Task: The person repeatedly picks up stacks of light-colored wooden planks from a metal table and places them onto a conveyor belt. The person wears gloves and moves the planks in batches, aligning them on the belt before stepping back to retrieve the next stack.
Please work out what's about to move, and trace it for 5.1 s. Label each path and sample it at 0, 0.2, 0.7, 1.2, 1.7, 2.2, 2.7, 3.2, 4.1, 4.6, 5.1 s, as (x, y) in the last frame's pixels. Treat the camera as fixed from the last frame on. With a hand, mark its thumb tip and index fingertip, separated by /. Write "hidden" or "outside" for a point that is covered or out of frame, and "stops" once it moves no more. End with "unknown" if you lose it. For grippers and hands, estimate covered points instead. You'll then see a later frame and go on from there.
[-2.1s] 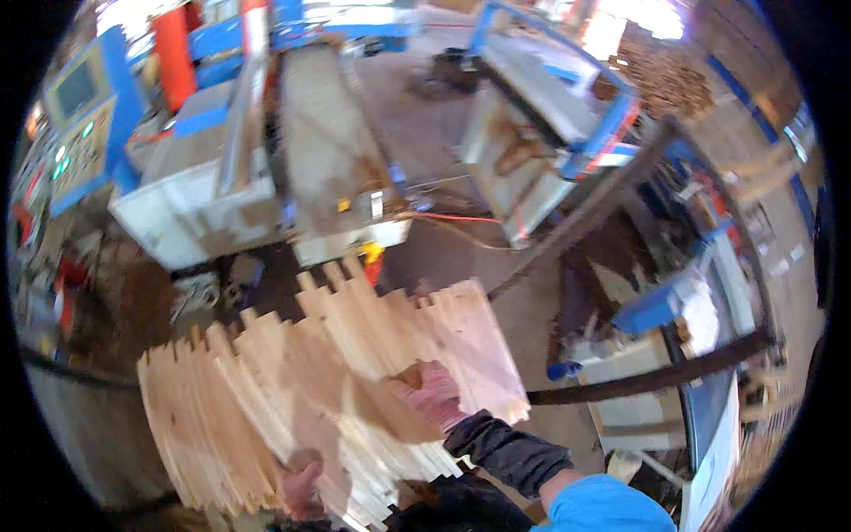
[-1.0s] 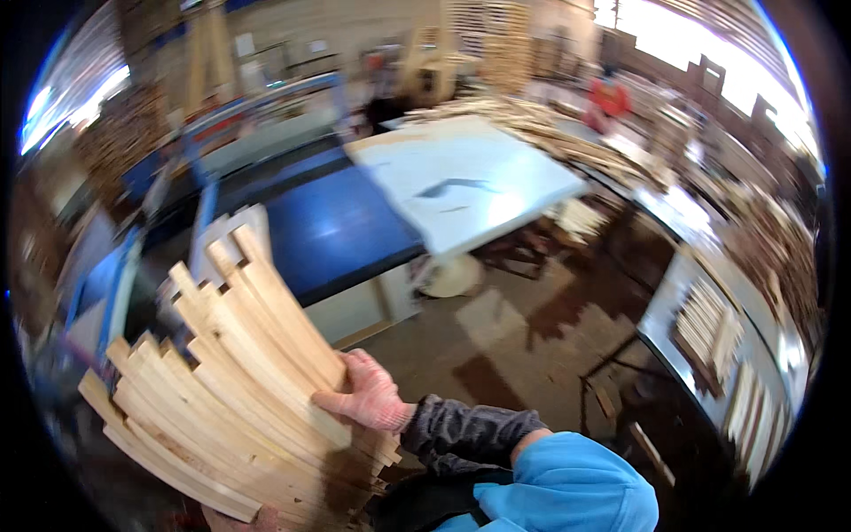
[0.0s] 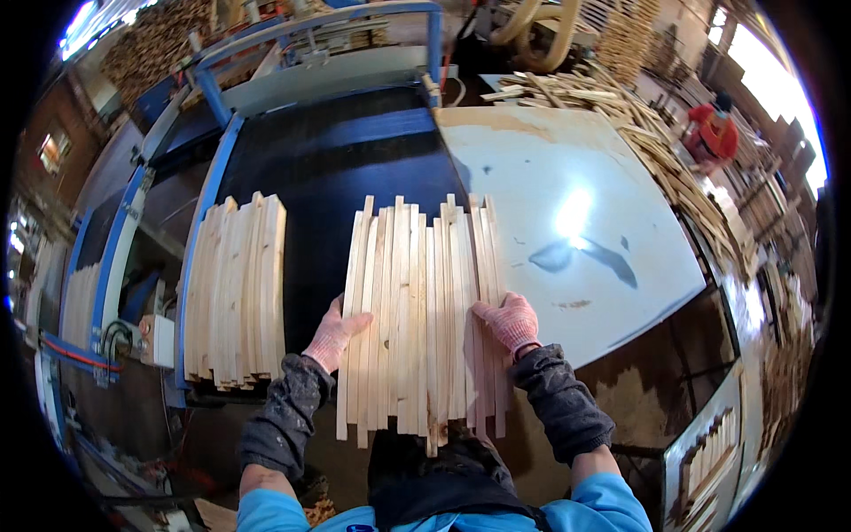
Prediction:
batch of light wooden planks: (423, 319) (384, 288) (350, 274) (345, 274) stops
left hand: (372, 318)/(361, 296) (345, 283)/(319, 267) (339, 421)/(335, 405) (409, 521)/(413, 519) outside outside outside unknown
right hand: (477, 307)/(500, 310) (438, 266)/(462, 271) (397, 257)/(424, 246) (397, 247)/(408, 242) (369, 442)/(360, 430) (416, 468)/(419, 466) outside outside outside outside unknown

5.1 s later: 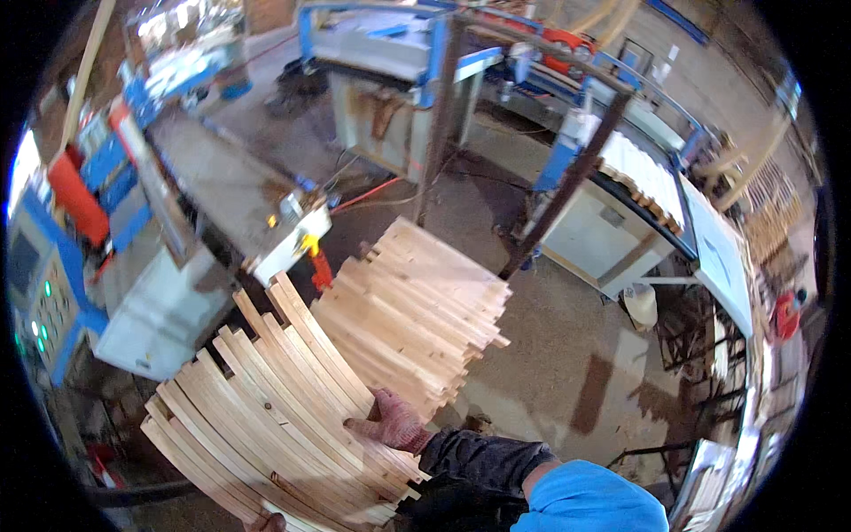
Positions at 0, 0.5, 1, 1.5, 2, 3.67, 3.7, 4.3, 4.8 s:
batch of light wooden planks: (275, 415) (578, 262) (687, 248) (722, 243) (707, 253) (692, 225) (692, 225) (698, 225) (702, 223)
left hand: (268, 512)/(263, 504) (512, 401)/(476, 375) (634, 264)/(627, 256) (700, 239)/(695, 230) (699, 239)/(689, 238) (678, 225)/(676, 211) stops
right hand: (346, 425)/(367, 405) (622, 309)/(615, 292) (702, 299)/(704, 303) (733, 279)/(732, 290) (719, 267)/(720, 281) (685, 214)/(688, 208) (685, 215)/(688, 209) (686, 214)/(687, 207) (692, 217)/(692, 214)

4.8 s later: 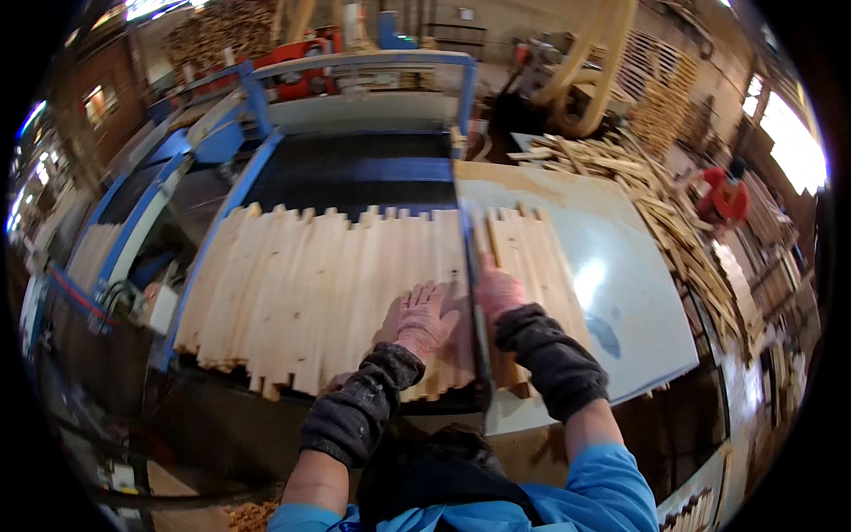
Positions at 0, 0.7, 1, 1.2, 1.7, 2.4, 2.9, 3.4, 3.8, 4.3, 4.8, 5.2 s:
batch of light wooden planks: (512, 286) (529, 272) (535, 292) (533, 298) (526, 293) stops
left hand: (450, 313)/(436, 283) (176, 318)/(149, 301) (166, 322)/(150, 304) (221, 381)/(228, 384) (336, 488)/(334, 489) (340, 425)/(341, 430) (457, 459)/(454, 453) (545, 441)/(531, 437) (627, 419)/(617, 416) (642, 416)/(633, 417) (709, 393)/(704, 391) (748, 360)/(742, 350)
right hand: (486, 279)/(490, 264) (512, 299)/(520, 269) (504, 308)/(508, 293) (495, 305)/(506, 281) (421, 371)/(432, 333) (474, 522)/(473, 517) outside (549, 530)/(549, 527) (608, 507)/(606, 506) (678, 472)/(674, 473) (708, 438)/(701, 441) (729, 409)/(723, 414)

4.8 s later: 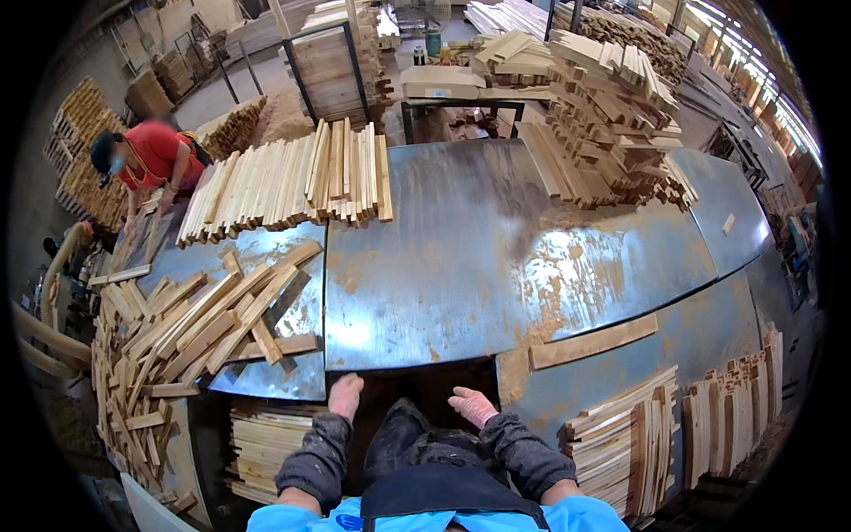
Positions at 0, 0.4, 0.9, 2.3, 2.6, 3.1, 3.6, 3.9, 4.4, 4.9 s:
small bunch of yellowish wooden strips: (319, 161) (319, 161) (319, 161) (310, 165) (310, 203) (341, 269) (361, 339) (280, 384) (231, 515) (239, 514)
small bunch of tan wooden strips: (340, 160) (340, 160) (340, 160) (339, 163) (339, 207) (358, 261) (375, 331) (306, 355) (250, 480) (265, 485)
left hand: (362, 386)/(360, 383) (353, 222)/(334, 224) (357, 201)/(341, 196) (315, 205)/(304, 204) (317, 254)/(309, 252) (352, 303)/(349, 294) (396, 379)/(382, 359) (336, 439)/(313, 411) (274, 531)/(264, 525) outside/(273, 530)
right hand: (449, 400)/(454, 392) (420, 324)/(429, 320) (360, 203)/(371, 199) (341, 214)/(357, 211) (350, 271)/(362, 261) (379, 336)/(381, 328) (412, 407)/(407, 392) (385, 436)/(373, 406) (306, 497)/(302, 484) (316, 510)/(312, 494)

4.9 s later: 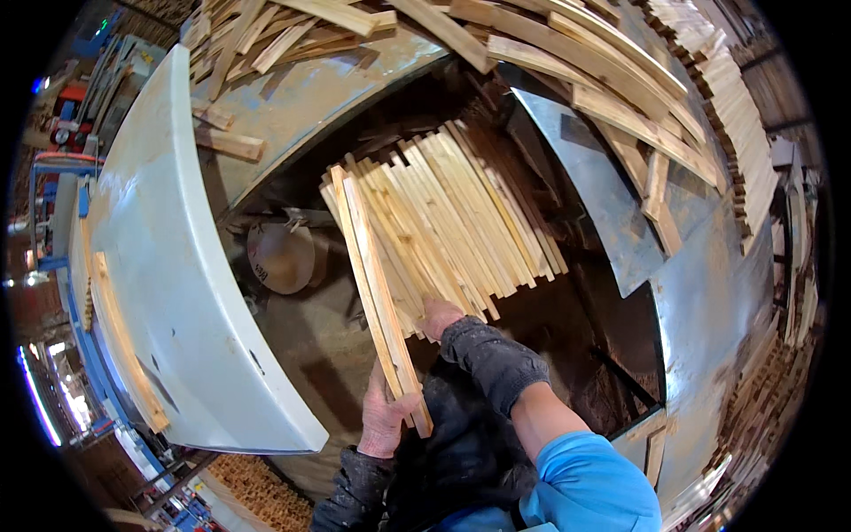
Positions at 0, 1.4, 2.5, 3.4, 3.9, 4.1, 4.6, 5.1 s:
small bunch of yellowish wooden strips: (376, 299) (574, 519) outside stops
wide batch of pale wooden strips: (738, 153) (738, 153) (738, 153) (738, 153) (738, 153) (738, 153) (727, 259) (731, 264)
left hand: (419, 397)/(394, 353) (569, 481)/(582, 461) (568, 429)/(572, 399) (630, 346)/(619, 323) (719, 300)/(712, 270) (726, 271)/(719, 235) (725, 249)/(724, 212) (725, 264)/(734, 227)
right hand: (419, 325)/(430, 299) (540, 527)/(546, 526) (546, 505)/(553, 512) (661, 392)/(664, 391) (723, 364)/(719, 372) (725, 350)/(723, 358) (738, 343)/(736, 345) (749, 331)/(745, 344)

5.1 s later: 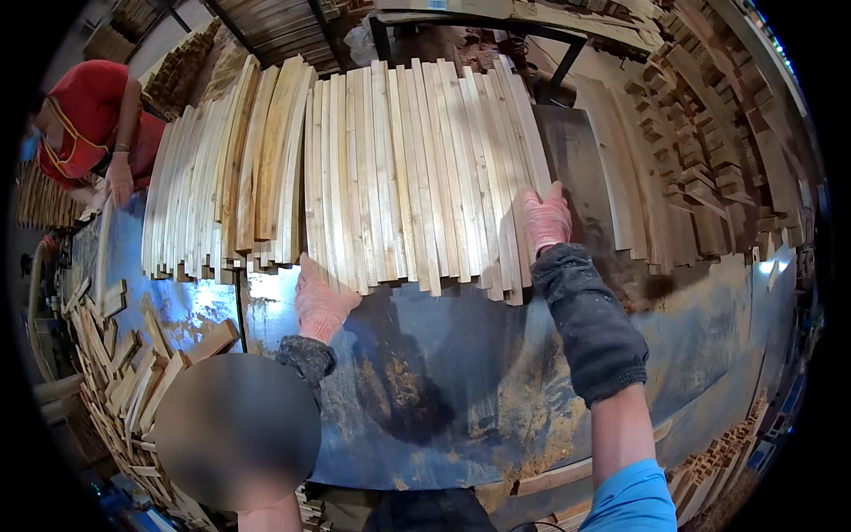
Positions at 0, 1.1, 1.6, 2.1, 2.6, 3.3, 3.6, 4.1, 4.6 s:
wide batch of pale wooden strips: (423, 180) (381, 460) (368, 464) (368, 484) (355, 531) outside outside outside outside
left hand: (355, 293)/(306, 261) (320, 493)/(283, 461) (286, 419)/(268, 393) (289, 452)/(290, 420) (293, 501)/(297, 474) outside outside outside outside
right hand: (530, 190)/(560, 186) (471, 471)/(500, 458) (459, 472)/(492, 456) (453, 483)/(465, 471) (460, 520)/(465, 501) outside outside outside outside/(221, 531)

